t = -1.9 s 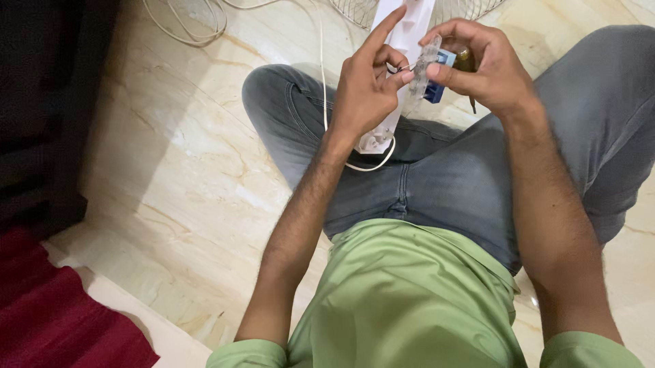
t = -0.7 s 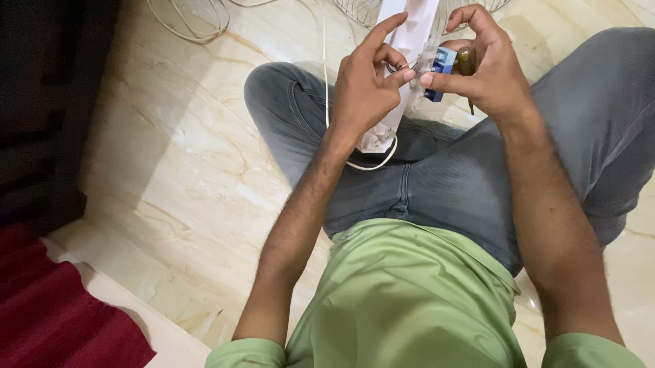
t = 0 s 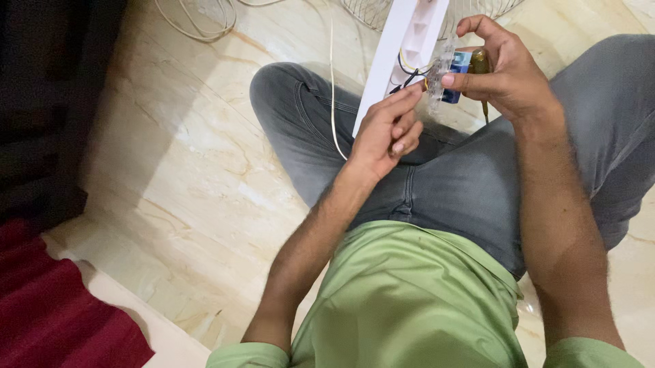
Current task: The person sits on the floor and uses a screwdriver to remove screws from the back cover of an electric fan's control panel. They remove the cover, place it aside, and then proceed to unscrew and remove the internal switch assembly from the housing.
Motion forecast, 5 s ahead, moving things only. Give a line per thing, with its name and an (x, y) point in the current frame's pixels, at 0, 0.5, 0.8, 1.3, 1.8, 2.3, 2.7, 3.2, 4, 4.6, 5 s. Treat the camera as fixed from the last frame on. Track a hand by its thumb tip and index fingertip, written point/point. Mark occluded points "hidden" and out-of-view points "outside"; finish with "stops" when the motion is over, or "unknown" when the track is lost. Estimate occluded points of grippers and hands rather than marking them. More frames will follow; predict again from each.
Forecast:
clear switch assembly with blue buttons: (446, 74) (441, 76) (440, 75) (438, 75) (437, 74) (432, 75) (427, 73) (420, 73) (418, 69) (420, 70) (423, 71)
amber-handled screwdriver: (481, 78) (478, 76) (479, 75) (477, 77) (476, 81) (483, 82) (485, 94) (492, 95) (463, 102) (440, 107) (440, 107)
dark blue button cap: (450, 98) (447, 100) (447, 98) (445, 99) (445, 99) (440, 102) (435, 101) (445, 89) (467, 72) (447, 85) hidden
left hand: (412, 94)/(428, 84) (416, 87)/(423, 82) (415, 86)/(422, 87) (415, 87)/(421, 87) (416, 87)/(421, 88) (426, 101)/(422, 86) (419, 100)/(417, 85) (410, 98)/(412, 85) stops
right hand: (446, 82)/(458, 36) (443, 85)/(454, 37) (443, 82)/(455, 36) (439, 83)/(453, 36) (437, 82)/(454, 39) (435, 90)/(439, 55) (433, 116)/(436, 101) (444, 108)/(439, 78) (464, 88)/(468, 64) (469, 52)/(475, 37) (429, 96)/(433, 47)

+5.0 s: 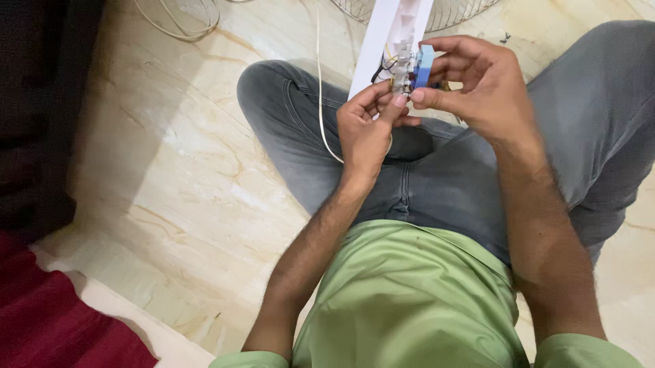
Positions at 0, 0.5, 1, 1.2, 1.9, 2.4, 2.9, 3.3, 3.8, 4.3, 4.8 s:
right hand: (417, 93)/(419, 43) (418, 101)/(423, 44) (419, 96)/(427, 47) (421, 95)/(427, 52) (419, 95)/(429, 55) (419, 98)/(428, 56) (423, 88)/(425, 74) (421, 87)/(428, 81) (425, 80)/(428, 75) (443, 61)/(440, 55) (441, 63)/(438, 57)

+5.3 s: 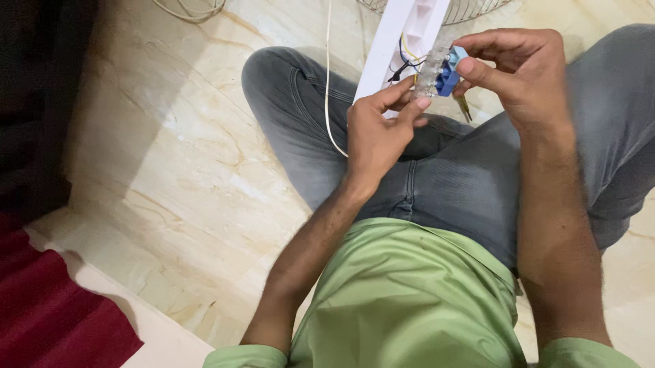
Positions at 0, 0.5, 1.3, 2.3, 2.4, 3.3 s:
left hand: (426, 99)/(418, 75) (431, 76)/(424, 33) (420, 71)/(427, 46) (423, 78)/(436, 52) (421, 77)/(429, 53) (419, 74)/(422, 57)
right hand: (460, 63)/(458, 50) (453, 75)/(456, 55) (439, 84)/(451, 51) (443, 90)/(456, 51) (441, 91)/(455, 52) (436, 91)/(448, 53)

